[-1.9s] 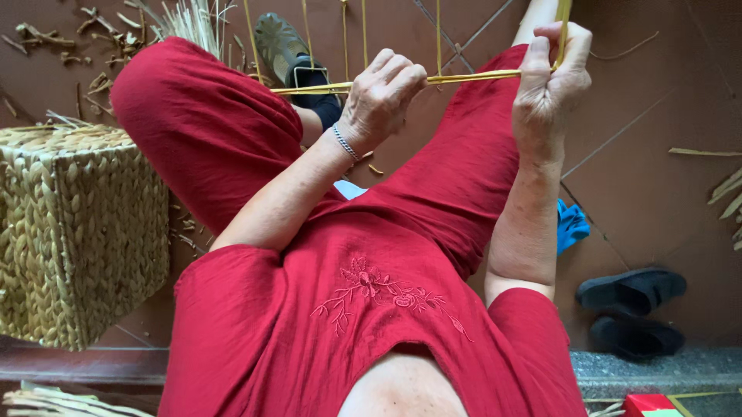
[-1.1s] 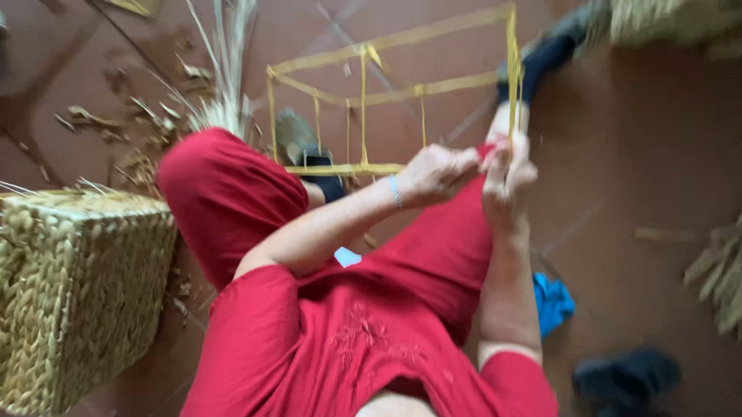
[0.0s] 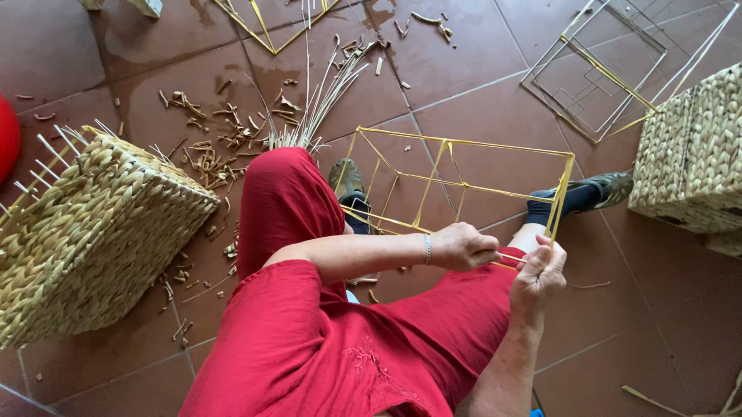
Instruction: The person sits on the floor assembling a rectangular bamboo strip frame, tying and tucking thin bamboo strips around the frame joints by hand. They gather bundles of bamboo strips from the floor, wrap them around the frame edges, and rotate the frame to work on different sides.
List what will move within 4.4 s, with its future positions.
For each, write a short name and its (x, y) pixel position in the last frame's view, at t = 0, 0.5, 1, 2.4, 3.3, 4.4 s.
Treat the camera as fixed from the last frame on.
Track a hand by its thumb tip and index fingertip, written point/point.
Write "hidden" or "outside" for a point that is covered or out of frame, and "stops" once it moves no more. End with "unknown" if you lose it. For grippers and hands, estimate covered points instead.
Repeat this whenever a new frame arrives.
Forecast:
yellow rectangular box frame: (452, 191) (451, 190) (448, 190) (498, 164) (523, 113) (470, 116)
left hand: (496, 260)/(489, 254) (511, 268)/(520, 264) (452, 249)/(446, 242) (448, 121)/(439, 132) (449, 154)/(445, 149) (455, 71)/(460, 73)
right hand: (544, 246)/(537, 237) (536, 248)/(533, 239) (533, 244)/(526, 237) (536, 260)/(537, 250) (554, 245)/(532, 235) (499, 224)/(486, 222)

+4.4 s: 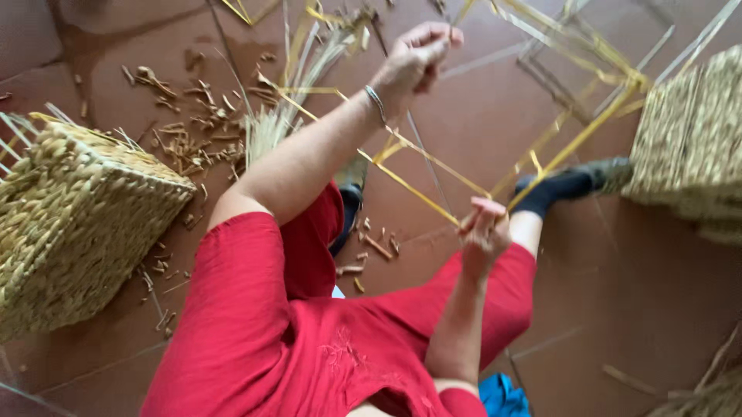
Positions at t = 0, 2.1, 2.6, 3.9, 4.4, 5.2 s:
yellow rectangular box frame: (464, 93) hidden (513, 190) (441, 175) (447, 151) (435, 116)
right hand: (491, 209)/(478, 206) (486, 253)/(483, 222) (539, 241)/(524, 228) (524, 255)/(503, 249) (518, 245)/(498, 227) (521, 213)/(496, 195)

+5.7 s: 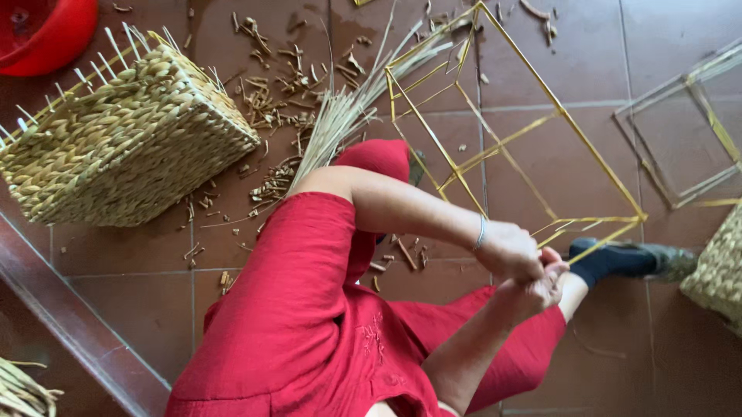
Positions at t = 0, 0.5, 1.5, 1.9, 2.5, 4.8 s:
yellow rectangular box frame: (504, 151) (536, 190) (508, 247) (503, 248) (505, 245) (514, 222)
left hand: (521, 281)/(530, 281) (495, 224)/(519, 220) (453, 216)/(442, 200) (435, 190)/(428, 184) (437, 196)/(424, 188) (512, 220)/(506, 217)
right hand: (542, 251)/(547, 252) (562, 284)/(537, 279) (560, 314)/(540, 309) (570, 317)/(548, 312) (490, 253)/(495, 246) (484, 226)/(491, 229)

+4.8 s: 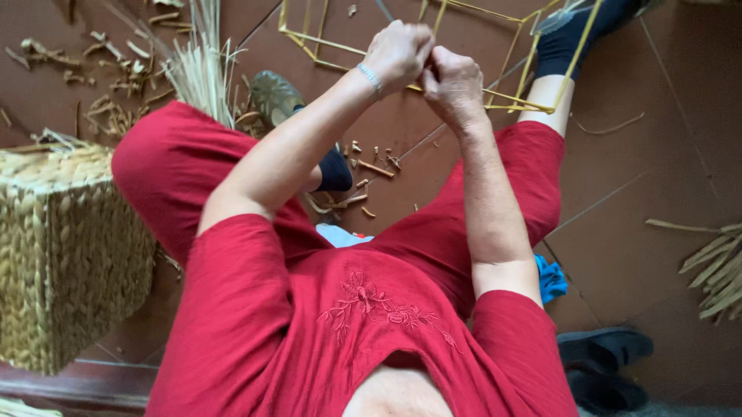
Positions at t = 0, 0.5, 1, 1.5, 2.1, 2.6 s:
yellow rectangular box frame: (446, 35) (456, 33) (469, 16) (422, 49) (433, 80) (437, 67)
right hand: (418, 64)/(428, 61) (428, 51)/(437, 50) (475, 64)/(476, 44) (545, 124)/(532, 96) (532, 105)/(547, 84) (436, 104)/(436, 89)

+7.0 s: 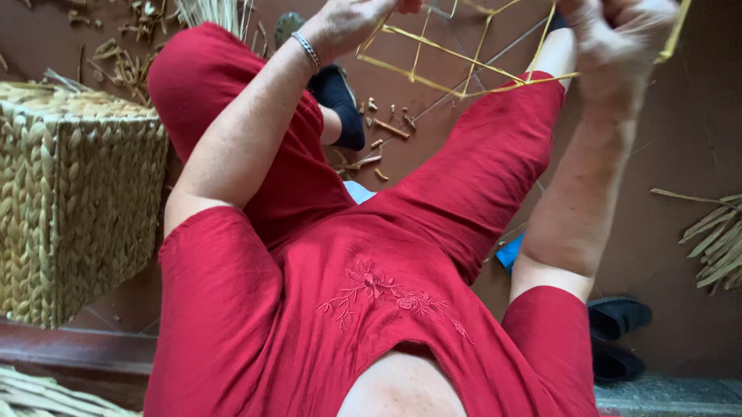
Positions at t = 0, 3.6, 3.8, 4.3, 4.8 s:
yellow rectangular box frame: (499, 35) (463, 73) (465, 69) (467, 78) (456, 91)
left hand: outside/(416, 3) (424, 44)/(409, 20) (430, 45)/(429, 31) (419, 85)/(420, 72) (418, 92)/(411, 85)

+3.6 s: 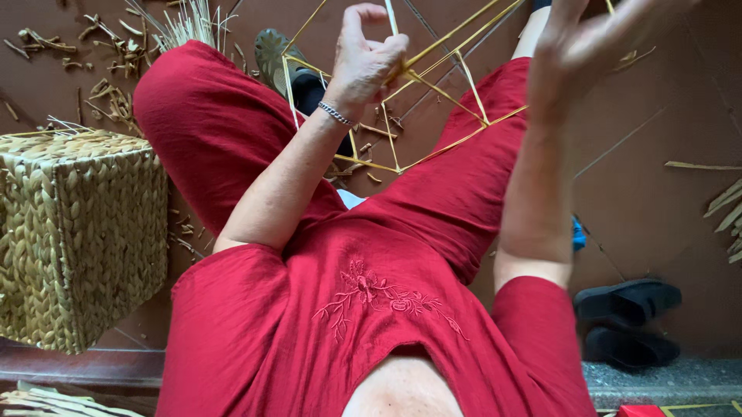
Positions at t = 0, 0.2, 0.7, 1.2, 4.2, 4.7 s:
yellow rectangular box frame: (446, 64) (447, 60) (448, 69) (440, 84) hidden hidden
left hand: (401, 39)/(385, 16) (408, 40)/(405, 25) (400, 82)/(399, 69) (400, 89)/(392, 83) unknown

